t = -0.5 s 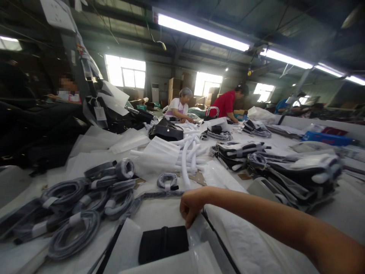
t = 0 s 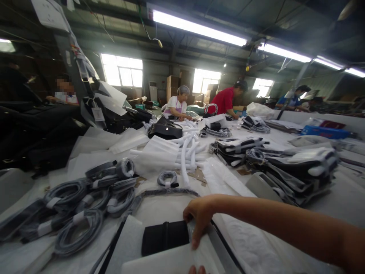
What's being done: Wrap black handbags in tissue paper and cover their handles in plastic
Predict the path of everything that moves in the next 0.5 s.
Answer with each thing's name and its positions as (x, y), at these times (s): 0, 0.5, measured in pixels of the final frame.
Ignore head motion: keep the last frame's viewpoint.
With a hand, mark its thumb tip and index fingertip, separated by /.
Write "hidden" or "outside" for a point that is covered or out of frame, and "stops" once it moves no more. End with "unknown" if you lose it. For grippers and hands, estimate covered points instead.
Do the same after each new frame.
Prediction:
black handbag wrapped in white tissue: (167, 253) (163, 263)
right hand: (198, 255)/(188, 228) (197, 234)/(188, 226)

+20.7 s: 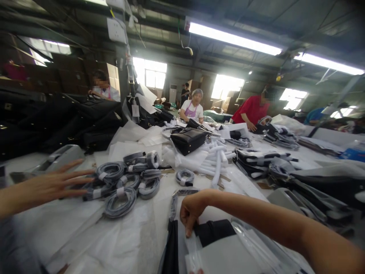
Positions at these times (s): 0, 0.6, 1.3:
black handbag wrapped in white tissue: (218, 250) (213, 231) hidden
left hand: (167, 235)/(164, 217) (116, 139)/(115, 131) (119, 181)/(121, 180)
right hand: (189, 242)/(190, 230) (183, 186)/(184, 185) unknown

